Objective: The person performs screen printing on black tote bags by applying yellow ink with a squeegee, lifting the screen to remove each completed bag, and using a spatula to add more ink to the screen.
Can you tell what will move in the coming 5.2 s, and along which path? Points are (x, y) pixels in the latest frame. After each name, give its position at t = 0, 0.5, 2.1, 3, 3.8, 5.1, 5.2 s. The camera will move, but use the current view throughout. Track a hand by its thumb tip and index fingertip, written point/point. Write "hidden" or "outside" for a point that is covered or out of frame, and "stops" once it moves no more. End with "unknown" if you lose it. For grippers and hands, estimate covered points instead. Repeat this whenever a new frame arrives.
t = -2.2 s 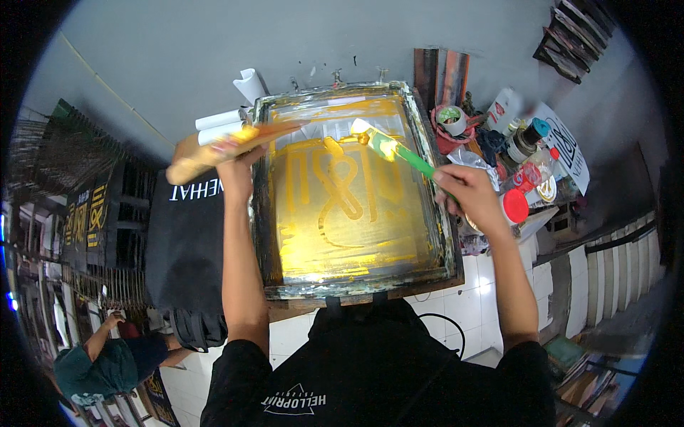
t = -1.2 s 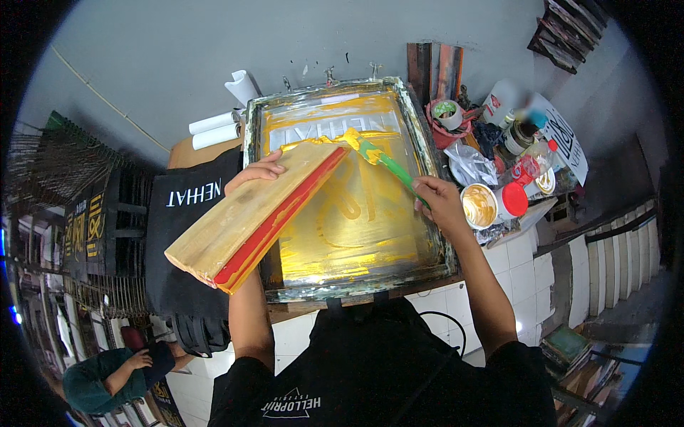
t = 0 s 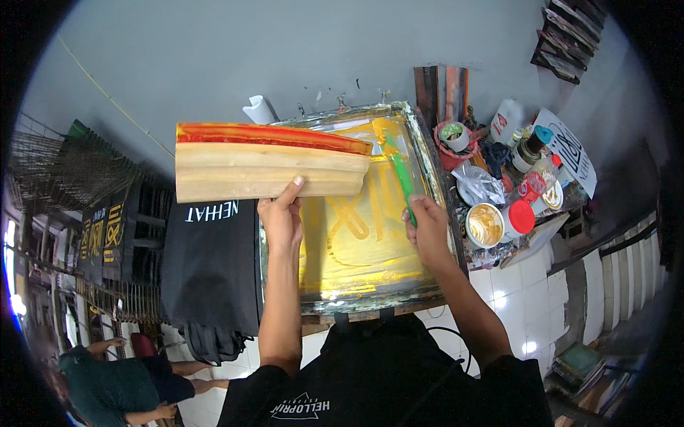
wooden squeegee with red blade: (269, 163) (278, 175) (264, 223) (270, 186) (166, 220) (363, 233) (358, 212)
green spatula: (399, 169) (329, 167) (397, 174) (364, 203) (346, 267) (490, 231) (490, 231)
left hand: (301, 180)/(288, 169) (316, 187)/(300, 178) (271, 203)/(279, 189) (282, 169)/(286, 161) (182, 246)/(169, 235) (363, 243)/(372, 224) (339, 233)/(344, 210)
right hand: (413, 198)/(405, 201) (348, 203)/(339, 209) (419, 200)/(414, 206) (408, 244)/(397, 252) (383, 278)/(370, 273) (393, 239)/(390, 218) (386, 216)/(387, 199)

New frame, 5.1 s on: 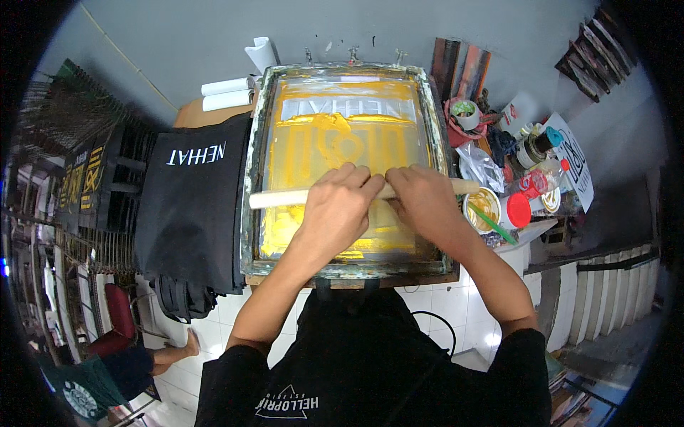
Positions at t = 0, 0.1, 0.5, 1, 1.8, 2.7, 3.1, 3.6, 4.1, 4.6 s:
wooden squeegee with red blade: (363, 193) (359, 171) (351, 72) (339, 75) (349, 83) (349, 106) (343, 90) (340, 109) (342, 148) (341, 227)
left hand: (362, 204)/(375, 186) (339, 189)/(350, 163) (241, 231)/(231, 219) (287, 82)/(287, 71) (293, 93)/(296, 79) (296, 108)/(293, 100) (292, 96)/(290, 85) (290, 115)/(286, 107) (288, 154)/(285, 144) (277, 235)/(280, 222)
right hand: (393, 206)/(393, 182) (389, 180)/(393, 162) (366, 78)/(378, 68) (360, 81)/(372, 71) (375, 94)/(392, 82) (369, 119)/(392, 109) (365, 102)/(384, 90) (360, 121)/(388, 110) (366, 159)/(395, 145) (387, 233)/(401, 219)

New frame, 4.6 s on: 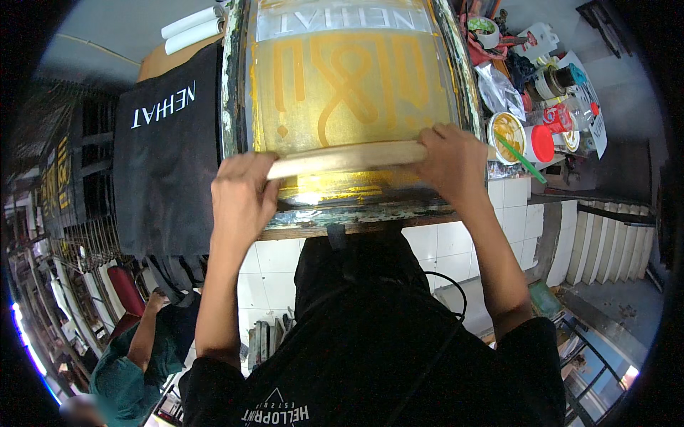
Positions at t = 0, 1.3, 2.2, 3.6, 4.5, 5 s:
wooden squeegee with red blade: (353, 159) (356, 186) (356, 162) hidden hidden hidden
screen printing frame: (351, 101) (351, 101) (351, 101) outside outside (347, 17)
black tote bag with yellow print: hidden hidden hidden (347, 123) (177, 189) (110, 338)
left hand: (272, 179)/(273, 162) (282, 205)/(275, 182) (282, 231)/(206, 199) (98, 72)/(71, 76) (101, 241)/(100, 239) (264, 139)/(320, 120)
right hand: (409, 161)/(425, 144) (400, 199)/(430, 176) (393, 169)/(408, 148) unknown

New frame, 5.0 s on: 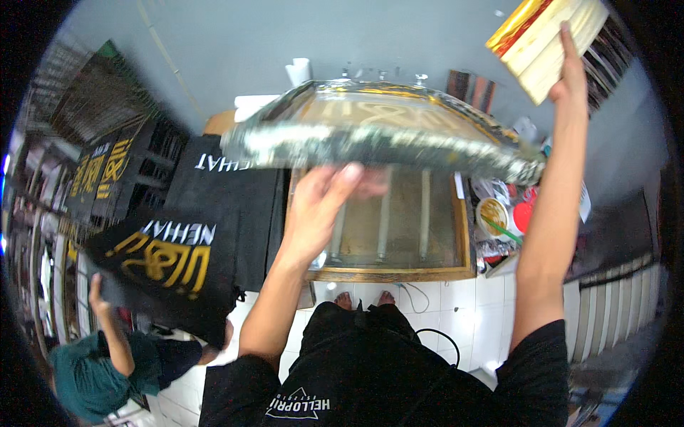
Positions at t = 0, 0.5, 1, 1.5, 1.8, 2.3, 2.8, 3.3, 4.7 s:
wooden squeegee with red blade: (547, 45) (554, 143) (499, 145) (486, 117) (485, 116) (510, 137) (521, 149) (522, 148) (511, 143)
green spatula: (500, 228) (500, 228) (500, 228) (500, 228) (490, 220) (580, 194) (599, 159) (579, 172) (513, 233)
screen printing frame: (385, 128) (380, 187) (398, 183) stops
left hand: (358, 168)/(375, 174) (341, 275)/(352, 273) (494, 183)/(504, 149) (477, 128)/(464, 118) (481, 132)/(472, 120) (502, 151)/(497, 142) (511, 162)/(506, 154) (510, 162)/(506, 153) (498, 168)/(496, 154)
right hand: (561, 24)/(544, 24) (559, 144)/(550, 148) (536, 169)/(549, 158) (522, 211)/(526, 205) (497, 237)/(497, 236) (592, 222)/(593, 219) (609, 185)/(611, 187) (593, 191)/(597, 192) (527, 245)/(532, 242)

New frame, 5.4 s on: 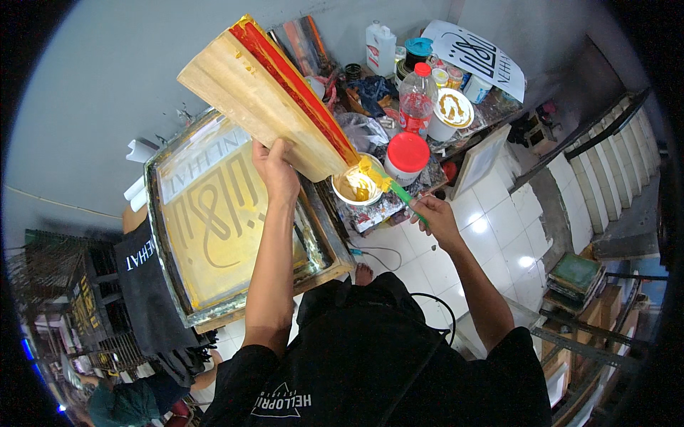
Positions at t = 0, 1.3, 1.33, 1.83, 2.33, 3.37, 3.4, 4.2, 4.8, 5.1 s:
wooden squeegee with red blade: (273, 101) (266, 112) (256, 113) (243, 212) (259, 219) (304, 218) (307, 219) (293, 218) stops
green spatula: (393, 188) (420, 106) (420, 112) (398, 187) (396, 189) (384, 177) (385, 178) (399, 183) (398, 200) (391, 168)
left hand: (284, 141)/(275, 124) (286, 150)/(275, 129) (281, 152)/(271, 131) (254, 184)/(267, 166) (265, 192)/(278, 172) (305, 198)/(305, 175) (307, 198)/(306, 175) (288, 188)/(293, 180) (285, 191)/(291, 180) (294, 195)/(298, 173)
right hand: (413, 202)/(413, 210) (449, 137)/(446, 151) (447, 145)/(445, 156) (421, 203)/(423, 195) (424, 206)/(427, 200) (399, 215)/(403, 204) (396, 217)/(401, 205) (410, 218)/(414, 210) (412, 212)/(408, 219) (414, 185)/(413, 197)

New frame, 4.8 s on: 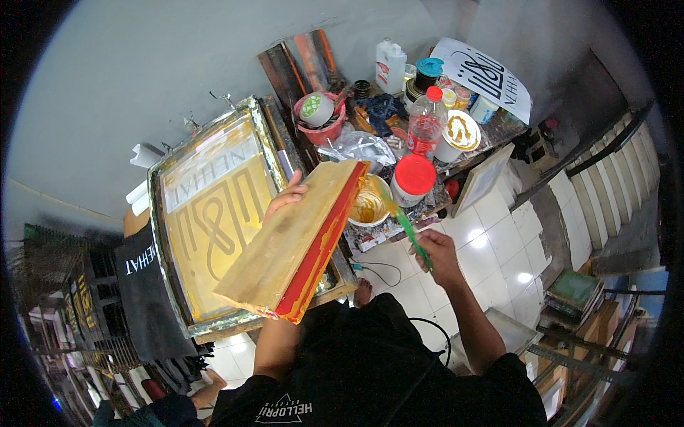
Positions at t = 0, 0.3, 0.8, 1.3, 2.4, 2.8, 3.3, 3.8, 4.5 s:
wooden squeegee with red blade: (297, 240) (301, 240) (282, 218) (161, 210) (182, 252) (146, 284) (143, 292) (143, 289) (147, 284)
green spatula: (404, 222) (399, 190) (400, 200) (402, 210) (188, 230) (257, 157) (269, 140) (265, 150) (270, 218)
left hand: (294, 210)/(300, 200) (303, 215)/(308, 193) (294, 191)/(293, 175) (171, 227)/(158, 212) (153, 261)/(168, 242) (129, 288)/(139, 269) (129, 300)/(138, 283) (126, 294)/(136, 278) (126, 289)/(140, 272)
right hand: (418, 234)/(413, 241) (420, 208)/(419, 219) (425, 224)/(421, 226) (423, 225)/(423, 218) (223, 249)/(215, 234) (271, 171)/(267, 158) (282, 153)/(287, 149) (271, 149)/(281, 137) (268, 213)/(286, 199)

